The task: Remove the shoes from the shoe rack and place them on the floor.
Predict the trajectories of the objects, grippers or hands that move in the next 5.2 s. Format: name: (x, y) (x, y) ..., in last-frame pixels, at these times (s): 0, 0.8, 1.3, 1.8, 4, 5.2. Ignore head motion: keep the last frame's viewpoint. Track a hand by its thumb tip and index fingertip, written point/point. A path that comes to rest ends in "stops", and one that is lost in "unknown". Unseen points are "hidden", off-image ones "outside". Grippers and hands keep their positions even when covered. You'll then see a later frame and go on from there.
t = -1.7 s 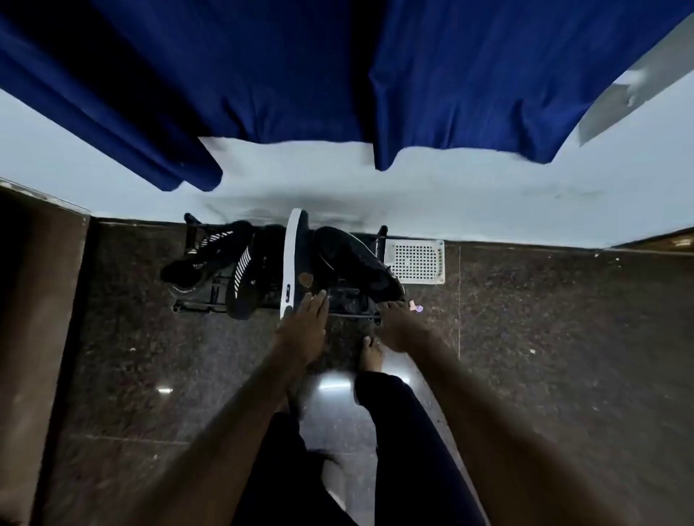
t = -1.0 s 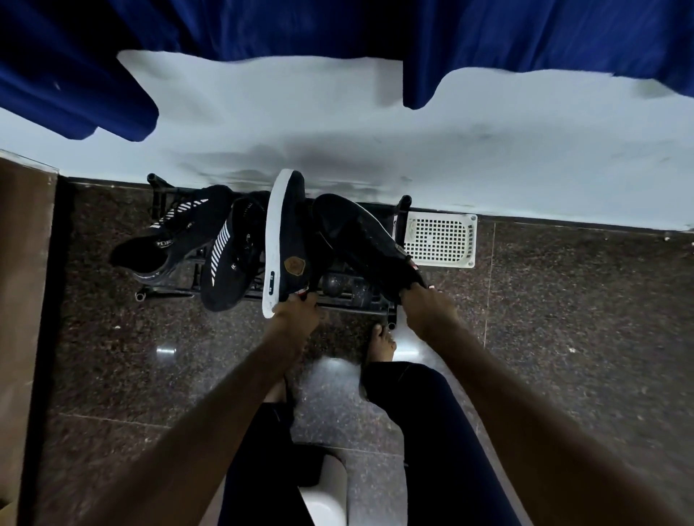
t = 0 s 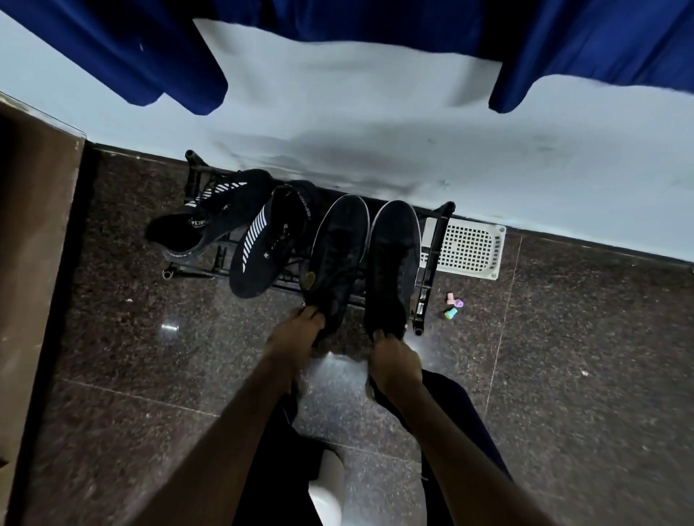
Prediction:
black sneaker with white sole: (334, 264) (332, 281) (211, 423) (89, 456) (159, 298) (159, 298)
black sneaker with white sole: (393, 266) (379, 286) (223, 492) (132, 428) (189, 288) (189, 288)
black shoe with white stripes: (272, 239) (272, 239) (272, 239) (272, 239) (272, 239) (297, 241)
left hand: (308, 339)/(319, 321) (321, 364)/(325, 348) (159, 480)/(180, 445) (32, 489)/(49, 459) (72, 287)/(85, 260) (163, 265)/(172, 263)
right hand: (379, 354)/(378, 337) (349, 368)/(360, 361) outside/(216, 496) (83, 466)/(117, 424) (152, 288)/(181, 279) (341, 244)/(332, 231)

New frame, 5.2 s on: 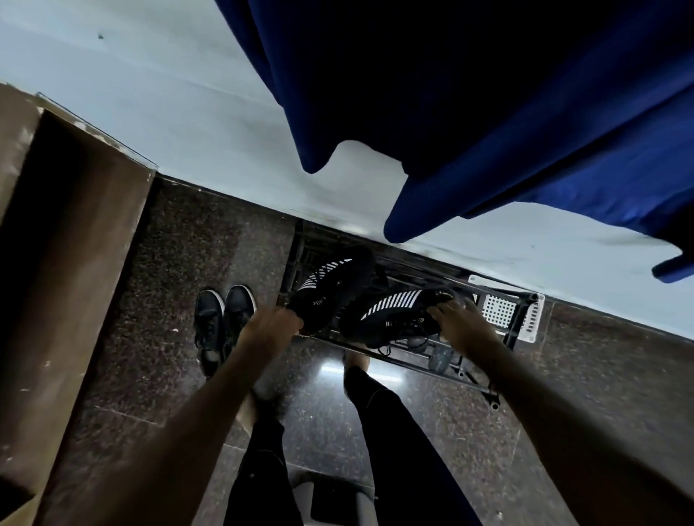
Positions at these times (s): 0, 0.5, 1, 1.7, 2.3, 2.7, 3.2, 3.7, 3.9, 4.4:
black shoe with white stripes: (331, 287) (329, 296) (329, 295) (272, 370) (187, 469) (223, 407) (265, 361) (264, 359) (271, 357) (271, 357)
black shoe with white stripes: (396, 314) (395, 314) (402, 313) (367, 384) (258, 458) (274, 395) (285, 375) (294, 360) (300, 393) (300, 393)
left hand: (286, 336)/(292, 333) (307, 344)/(307, 348) (300, 368)/(300, 362) (269, 390)/(270, 382) (181, 523)/(193, 496) (224, 447)/(230, 443) (257, 394)/(262, 393) (262, 409)/(269, 389) (276, 417)/(283, 392) (323, 420)/(327, 404)
right hand: (445, 327)/(432, 311) (417, 320)/(421, 322) (456, 339)/(438, 318) (361, 410)/(366, 376) (241, 507)/(258, 471) (262, 446)/(268, 433) unknown

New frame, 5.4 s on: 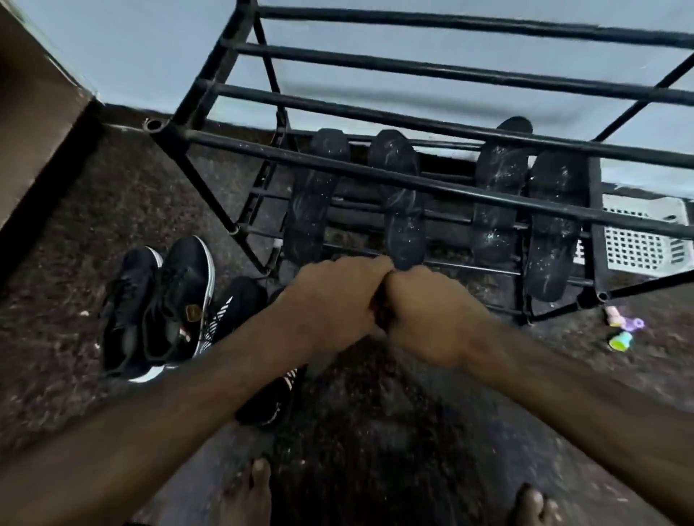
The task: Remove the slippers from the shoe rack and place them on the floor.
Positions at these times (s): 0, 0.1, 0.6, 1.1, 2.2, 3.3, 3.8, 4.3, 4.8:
flat black slipper: (313, 197) (313, 197) (311, 203) (308, 209) (308, 261) (377, 373) (376, 372) (383, 397) (383, 397)
left hand: (378, 305)/(389, 285) (381, 309)/(385, 289) (396, 303)/(392, 281) (303, 270)/(290, 261) (268, 271)/(279, 282) (358, 370)/(362, 364) (351, 370)/(348, 367) (355, 297)/(367, 294) (368, 279)/(377, 273)
right hand: (380, 315)/(389, 311) (385, 314)/(396, 316) (405, 347)/(407, 349) (339, 302)/(337, 326) (323, 326)/(319, 338) (398, 431)/(400, 442) (397, 419)/(404, 432) (416, 343)/(411, 363) (415, 263)/(406, 277)

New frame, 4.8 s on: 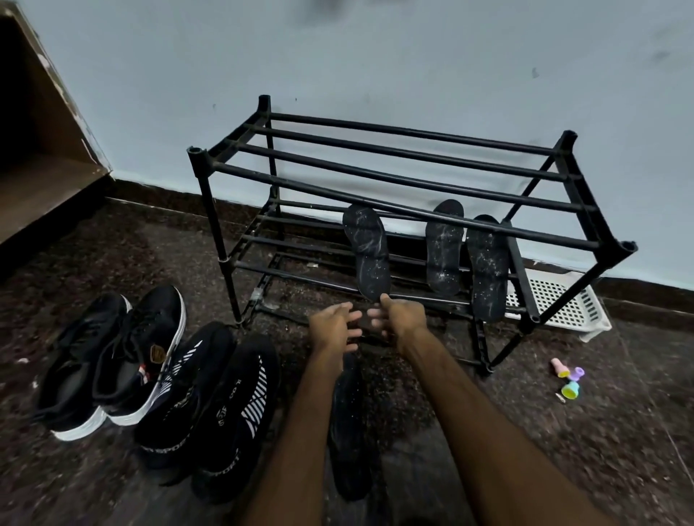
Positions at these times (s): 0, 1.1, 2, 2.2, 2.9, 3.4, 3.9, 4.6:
flat black slipper: (369, 252) (420, 435) (430, 434) (437, 438) stops
flat black slipper: (445, 246) (445, 246) (445, 246) (445, 246) (447, 250) (445, 308) (456, 402) (496, 458)
left hand: (343, 306)/(351, 305) (399, 422)/(396, 418) (417, 383)/(417, 402) (422, 324)/(422, 343) (431, 276)/(426, 287) (422, 346)/(422, 354) (417, 389)/(425, 392) (470, 446)/(471, 454)
right hand: (384, 296)/(376, 306) (443, 500)/outside (438, 460)/(436, 489) (455, 390)/(448, 410) (459, 299)/(451, 309) (455, 345)/(447, 350) (485, 448)/(481, 457) (518, 506)/(523, 524)

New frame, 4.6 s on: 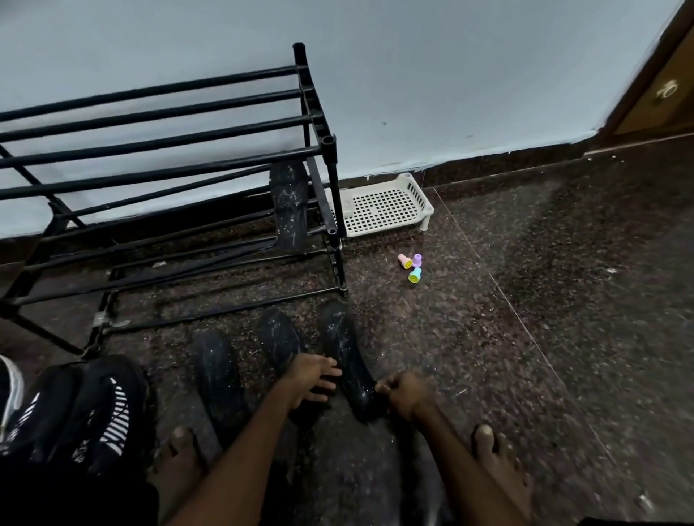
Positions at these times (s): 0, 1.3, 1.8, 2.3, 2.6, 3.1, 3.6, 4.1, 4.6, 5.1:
flat black slipper: (221, 385) (221, 385) (221, 385) (221, 385) (221, 385) (221, 385) (216, 385) (220, 387) (226, 377) (210, 367)
flat black slipper: (290, 206) (293, 206) (320, 275) (372, 316) (396, 338) (379, 351) stops
left hand: (329, 361)/(336, 366) (264, 259)/(277, 256) (283, 269)/(295, 266) (346, 315)/(350, 314) (378, 338)/(382, 337) (367, 371)/(373, 372) (254, 387)/(258, 393) (238, 400)/(240, 397) (227, 383)/(208, 376) (376, 274)/(372, 253)
right hand: (382, 387)/(383, 398) (296, 249)/(298, 254) (342, 326)/(343, 335) (408, 385)/(414, 394) (423, 404)/(434, 419) (400, 399)/(406, 419) (340, 388)/(336, 390) (300, 410)/(305, 396) (317, 385)/(312, 385) (415, 263)/(417, 256)

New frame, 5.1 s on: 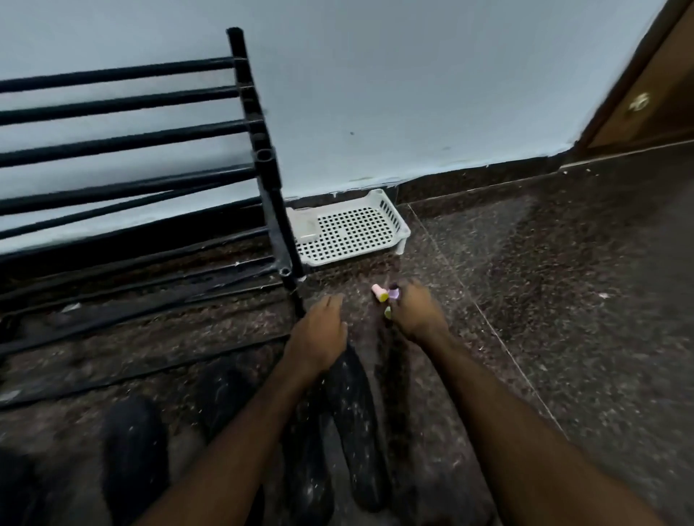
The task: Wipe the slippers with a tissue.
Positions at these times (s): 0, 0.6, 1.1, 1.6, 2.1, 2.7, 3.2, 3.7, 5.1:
white tissue: (304, 224) (304, 224) (304, 224) (309, 227) (308, 229) (335, 203) (362, 333) (376, 453) (458, 438)
left hand: (343, 320)/(338, 291) (347, 281)/(325, 250) (343, 291)/(334, 260) (347, 287)/(337, 262) (345, 283)/(335, 261) (351, 292)/(336, 258) (344, 301)/(369, 314) (352, 377)/(357, 383) (349, 409)/(337, 416)
right hand: (390, 302)/(393, 291) (360, 270)/(357, 258) (337, 234)/(341, 236) (316, 233)/(322, 221) (322, 229)/(322, 220) (347, 200)/(347, 202) (371, 312)/(385, 300) (402, 374)/(414, 370) (452, 427)/(463, 435)

